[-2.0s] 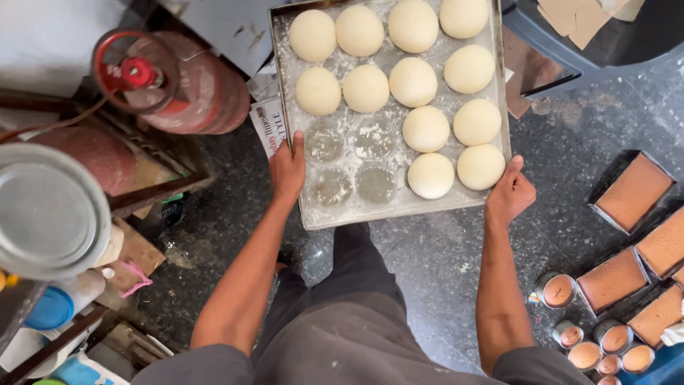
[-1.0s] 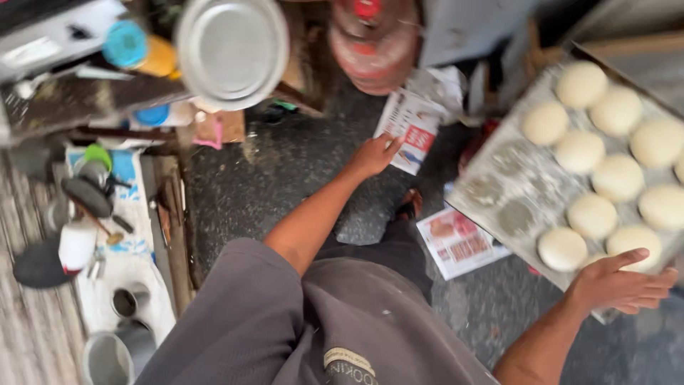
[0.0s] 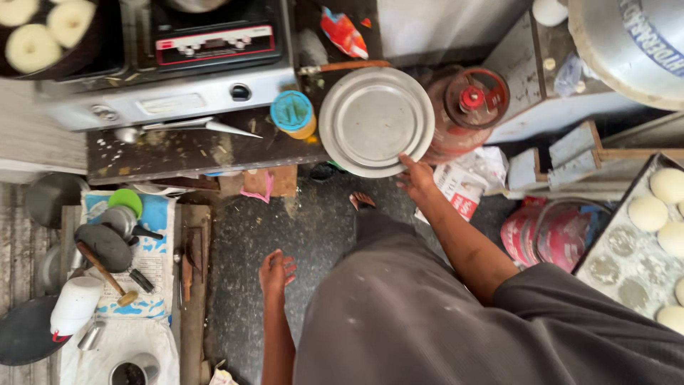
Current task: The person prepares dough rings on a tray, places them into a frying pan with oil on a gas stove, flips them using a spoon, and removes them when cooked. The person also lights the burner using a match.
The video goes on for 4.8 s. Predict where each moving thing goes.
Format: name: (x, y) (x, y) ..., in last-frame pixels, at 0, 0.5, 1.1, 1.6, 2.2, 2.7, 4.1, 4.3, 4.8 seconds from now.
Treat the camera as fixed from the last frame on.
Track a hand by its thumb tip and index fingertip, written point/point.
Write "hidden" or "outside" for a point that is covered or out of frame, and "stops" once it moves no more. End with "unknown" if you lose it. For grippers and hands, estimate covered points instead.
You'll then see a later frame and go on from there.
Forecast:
round steel plate: (376, 121) (396, 120) (451, 39) outside outside stops
steel ladle: (155, 128) (155, 128) (155, 128) (155, 128) (155, 128) (155, 128) (197, 140) (219, 137) (256, 117)
left hand: (280, 255)/(281, 253) (278, 226)/(278, 228) (291, 218)/(290, 221) (296, 240)/(294, 244) (297, 220)/(295, 224) (248, 227)/(249, 227) (236, 236)/(238, 236) (237, 240)/(240, 239) (243, 253)/(247, 251)
right hand: (402, 157)/(402, 160) (433, 159)/(442, 150) (483, 87)/(494, 81) (451, 22)/(465, 10) (432, 14)/(446, 9) (262, 142)/(245, 129) (239, 152)/(240, 150) (257, 146)/(256, 144) (288, 127)/(277, 115)

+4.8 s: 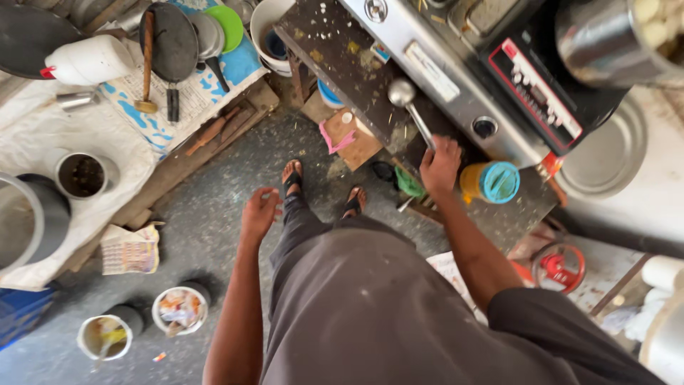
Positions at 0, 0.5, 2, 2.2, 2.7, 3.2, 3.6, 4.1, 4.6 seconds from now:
steel ladle: (414, 113) (402, 132) stops
small blue matchbox: (381, 52) (381, 52) (313, 136) (303, 138) (302, 134) (304, 127) (311, 139) (304, 147) (272, 139)
left hand: (276, 193)/(275, 191) (281, 186)/(278, 184) (281, 121)/(311, 134) (276, 119)/(306, 126) (271, 131)/(293, 109) (259, 129)/(288, 106) (287, 156)/(288, 118) (289, 158)/(298, 126) (263, 142)/(275, 122)
right hand: (425, 150)/(433, 135) (355, 96)/(375, 78) (285, 170)/(281, 148) (293, 175)/(290, 150) (297, 157)/(297, 141) (304, 154)/(299, 135) (302, 138)/(302, 137) (307, 134)/(304, 137) (344, 157)/(343, 149)

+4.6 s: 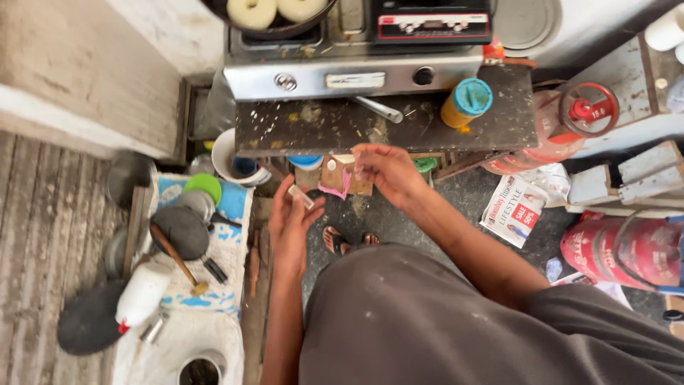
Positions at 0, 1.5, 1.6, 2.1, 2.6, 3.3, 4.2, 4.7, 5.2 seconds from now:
small blue matchbox: (300, 197) (262, 171) (267, 166) (277, 148) hidden hidden (262, 118) stops
wooden matchstick: hidden (312, 158) (305, 150) (316, 128) (331, 83) hidden (328, 29) (329, 29) (340, 34)
stove knob with chrome ring: (284, 81) (284, 81) (284, 81) (284, 81) (284, 81) (286, 67) (285, 75) (285, 81) (285, 81)
left hand: (298, 198)/(293, 179) (268, 172)/(264, 159) (271, 172)/(269, 157) (282, 154)/(275, 141) (284, 112)/(278, 111) (309, 73)/(309, 81) (308, 77)/(315, 81) (290, 85)/(307, 95) (292, 178)/(295, 174)
right hand: (362, 157)/(356, 152) (318, 161)/(324, 156) (309, 161)/(313, 155) (330, 128)/(335, 123) (340, 83)/(342, 84) (341, 46)/(340, 58) (335, 25)/(338, 45) (335, 20)/(338, 43) (347, 39)/(347, 51)

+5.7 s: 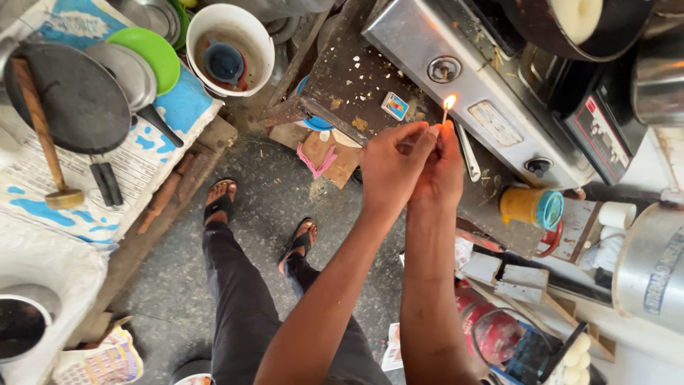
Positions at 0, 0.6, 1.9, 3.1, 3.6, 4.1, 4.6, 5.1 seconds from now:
wooden matchstick: (446, 113) (480, 114) (477, 47) outside outside outside outside hidden
stove knob with chrome ring: (444, 70) (444, 70) (437, 92) (490, 85) stops
left hand: (431, 132)/(426, 125) (478, 127)/(469, 124) (472, 58)/(453, 35) outside outside (567, 9)/outside (577, 9)/outside (540, 84)/(502, 84)
right hand: (451, 127)/(441, 132) (466, 120)/(453, 118) (435, 96)/(429, 99) (403, 258)/(397, 253) (402, 263)/(397, 258) (403, 263)/(397, 259) (396, 265)/(390, 261) (392, 264)/(388, 261)

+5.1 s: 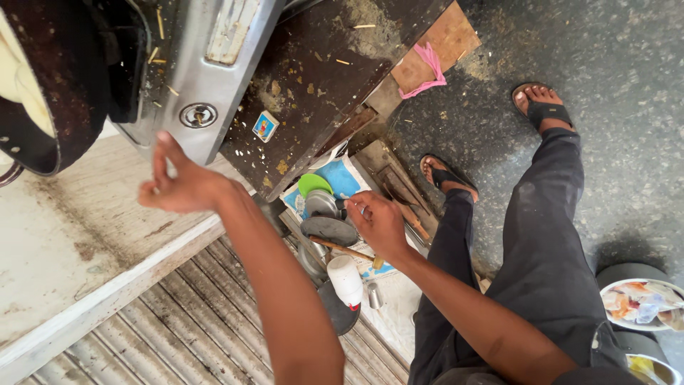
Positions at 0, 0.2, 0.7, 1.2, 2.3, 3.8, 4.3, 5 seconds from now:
stove knob with chrome ring: (198, 114) (198, 114) (181, 105) (214, 95) (212, 26) stops
left hand: (161, 138)/(160, 174) (207, 190)/(203, 223) (269, 253)/(269, 262) (282, 244)/(280, 246) (293, 191)/(292, 190) outside outside outside
right hand: (347, 205)/(351, 202) (320, 189)/(322, 188) (184, 109)/(203, 120) (221, 89)/(225, 107) (478, 144)/(471, 147) outside outside outside

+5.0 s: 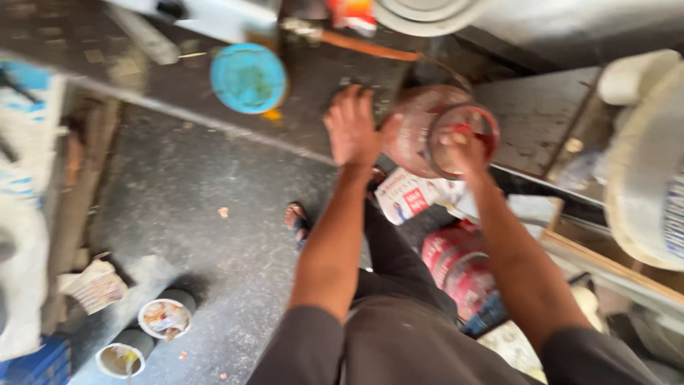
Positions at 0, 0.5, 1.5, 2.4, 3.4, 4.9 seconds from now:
steel ladle: (144, 35) (144, 35) (119, 63) (77, 105) outside outside
red gas cylinder with regulator: (436, 130) (397, 162) stops
left hand: (396, 117)/(366, 92) (246, 224)/(232, 210) (89, 233)/(87, 229) (56, 175)/(62, 168) (34, 205)/(40, 199) (24, 199)/(30, 194)
right hand: (447, 135)/(442, 136) (376, 216)/(380, 213) (144, 97)/(155, 84) (115, 163)/(121, 152) outside outside

